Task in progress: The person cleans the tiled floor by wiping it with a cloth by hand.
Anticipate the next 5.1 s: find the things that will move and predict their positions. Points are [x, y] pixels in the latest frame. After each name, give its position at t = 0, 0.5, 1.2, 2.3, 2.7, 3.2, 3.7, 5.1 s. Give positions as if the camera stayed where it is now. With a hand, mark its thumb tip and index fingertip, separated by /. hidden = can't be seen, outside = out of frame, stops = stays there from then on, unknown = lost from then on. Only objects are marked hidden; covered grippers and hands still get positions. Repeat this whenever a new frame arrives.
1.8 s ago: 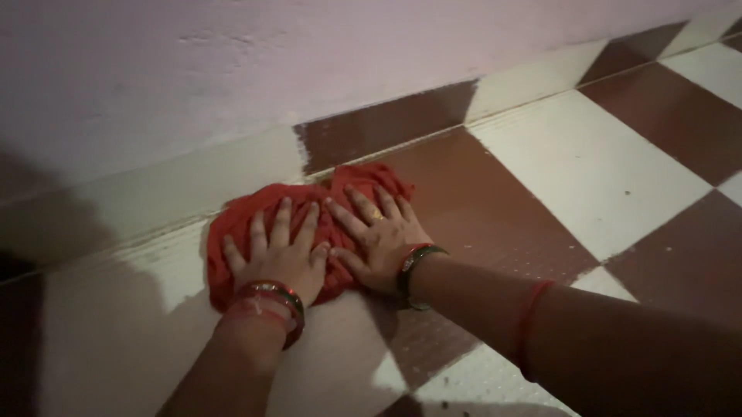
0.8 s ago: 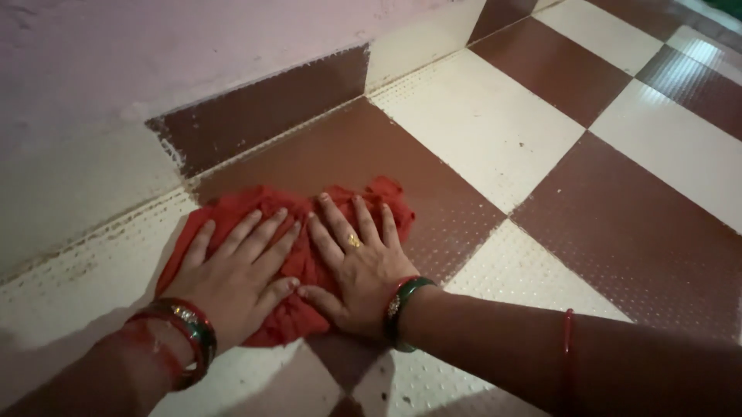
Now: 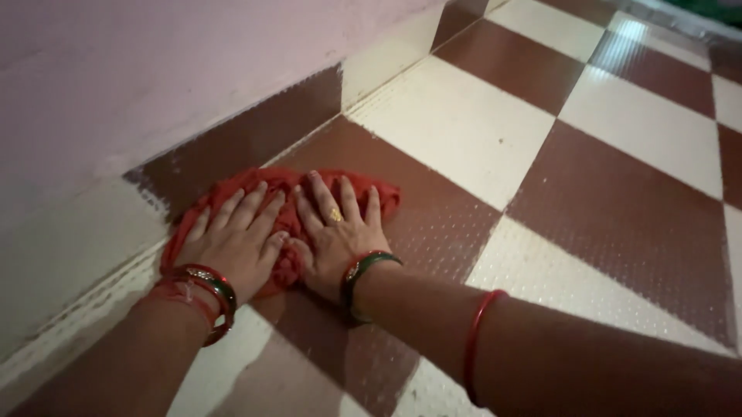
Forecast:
red cleaning cloth: [284, 226] [313, 324] [398, 206] [412, 173] [442, 124] [491, 108] [492, 98] [477, 70]
left hand: [281, 236]/[278, 192] [316, 359]/[314, 294] [402, 220]/[396, 184] [415, 181]/[410, 150] [445, 132]/[438, 107] [495, 117]/[486, 92] [489, 113]/[484, 87] [475, 78]/[470, 59]
right hand: [293, 241]/[302, 185] [327, 370]/[338, 281] [413, 225]/[419, 176] [427, 186]/[428, 141] [455, 137]/[456, 101] [507, 117]/[503, 87] [510, 107]/[506, 76] [489, 74]/[493, 52]

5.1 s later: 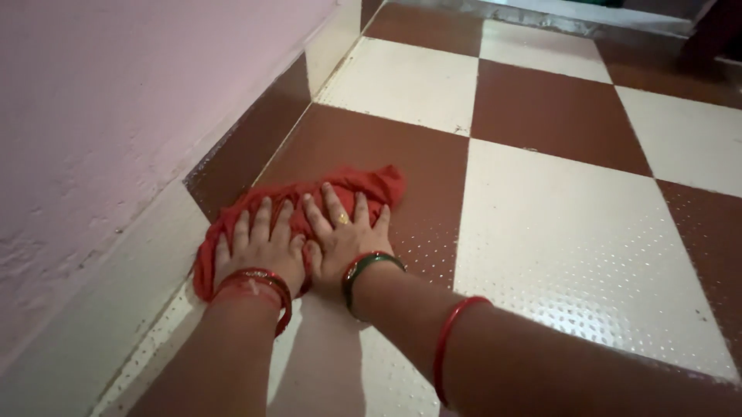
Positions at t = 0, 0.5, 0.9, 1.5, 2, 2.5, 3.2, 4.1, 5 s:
red cleaning cloth: [296, 227] [303, 263] [314, 298] [445, 290] [622, 388] outside outside outside outside
left hand: [300, 236]/[286, 199] [304, 274]/[289, 232] [316, 307]/[301, 260] [442, 302]/[438, 252] [626, 411]/[634, 352] outside outside outside/[680, 403] outside
right hand: [312, 243]/[310, 192] [322, 283]/[320, 225] [342, 323]/[340, 258] [469, 331]/[486, 267] outside/[683, 383] outside outside outside outside

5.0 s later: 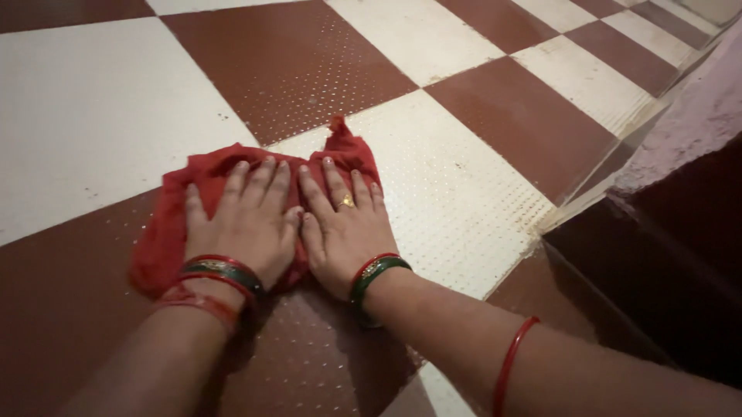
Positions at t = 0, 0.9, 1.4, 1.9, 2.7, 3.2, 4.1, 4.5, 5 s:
red cleaning cloth: [261, 211] [210, 209] [174, 189] [111, 190] [32, 188] [17, 166] outside outside outside
left hand: [292, 214]/[283, 161] [223, 205]/[203, 160] [185, 181]/[162, 138] [112, 182]/[82, 140] [28, 178]/outside [12, 161]/outside outside outside outside
right hand: [306, 218]/[305, 168] [237, 209]/[238, 158] [193, 188]/[196, 138] [125, 189]/[128, 135] [49, 182]/[36, 125] [29, 162]/[15, 108] outside outside outside

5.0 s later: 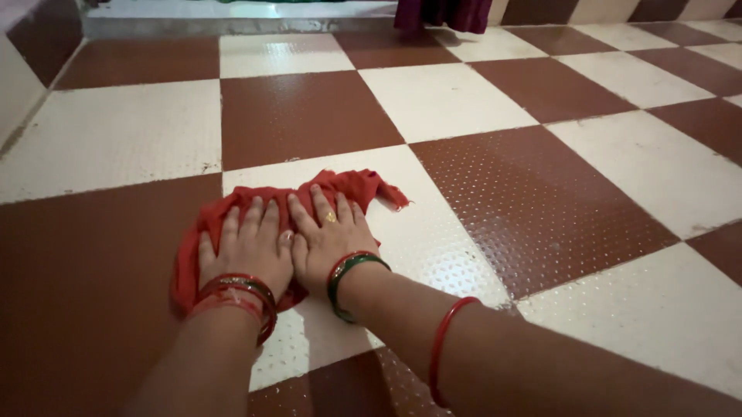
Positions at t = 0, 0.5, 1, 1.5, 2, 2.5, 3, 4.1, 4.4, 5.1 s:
red cleaning cloth: [284, 234] [286, 280] [291, 335] [297, 386] outside outside outside outside [273, 367] [258, 319]
left hand: [287, 232]/[269, 200] [294, 280]/[275, 242] [301, 335]/[280, 286] [310, 388]/[284, 328] outside/[290, 358] outside/[299, 396] outside outside/[277, 353] [270, 358]/[257, 303] [257, 307]/[244, 262]
right hand: [296, 236]/[296, 193] [307, 284]/[306, 233] [316, 344]/[315, 278] [326, 403]/[323, 321] outside/[332, 352] outside/[347, 393] outside [312, 416]/[299, 338] [287, 354]/[277, 290] [270, 305]/[263, 252]

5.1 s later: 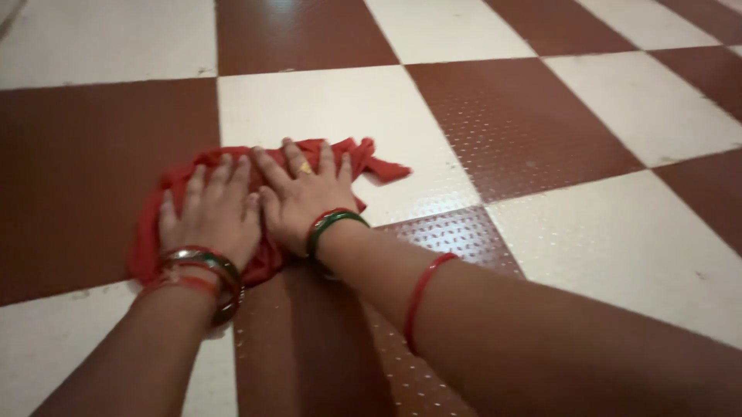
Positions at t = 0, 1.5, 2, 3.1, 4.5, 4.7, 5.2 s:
red cleaning cloth: [255, 206] [481, 214] [570, 259] [617, 324] [406, 382] [397, 372] [364, 288]
left hand: [255, 196]/[242, 157] [480, 213]/[487, 179] [570, 264]/[587, 233] [622, 333]/[640, 288] [395, 396]/[385, 329] [389, 377]/[381, 310] [358, 283]/[352, 234]
right hand: [266, 190]/[260, 143] [509, 210]/[526, 172] [606, 269]/[630, 233] [645, 330]/[677, 290] [425, 387]/[429, 309] [418, 368]/[421, 292] [383, 278]/[384, 221]

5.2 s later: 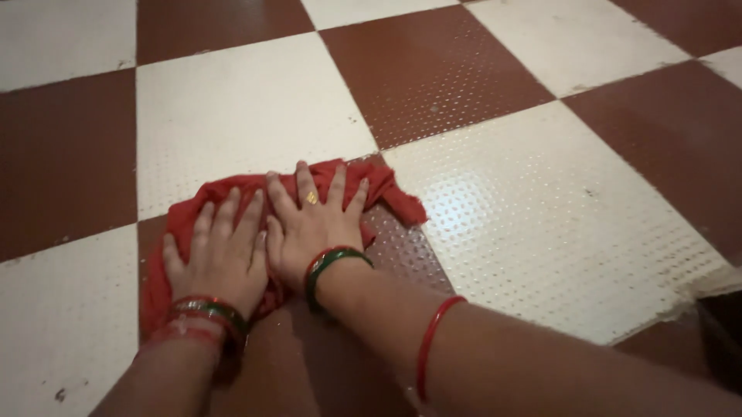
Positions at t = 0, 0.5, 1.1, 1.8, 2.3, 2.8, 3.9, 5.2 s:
red cleaning cloth: [264, 236] [257, 227] [246, 287] [315, 254] [418, 157] [493, 130] [504, 187] [315, 182]
left hand: [262, 234]/[256, 191] [257, 226]/[244, 187] [246, 292]/[228, 246] [319, 257]/[285, 226] [426, 144]/[407, 113] [500, 126]/[496, 98] [505, 190]/[517, 157] [312, 185]/[319, 142]
right hand: [272, 223]/[274, 174] [262, 214]/[264, 165] [253, 279]/[247, 217] [334, 244]/[321, 194] [436, 136]/[437, 102] [513, 120]/[526, 93] [523, 186]/[552, 158] [323, 177]/[341, 139]

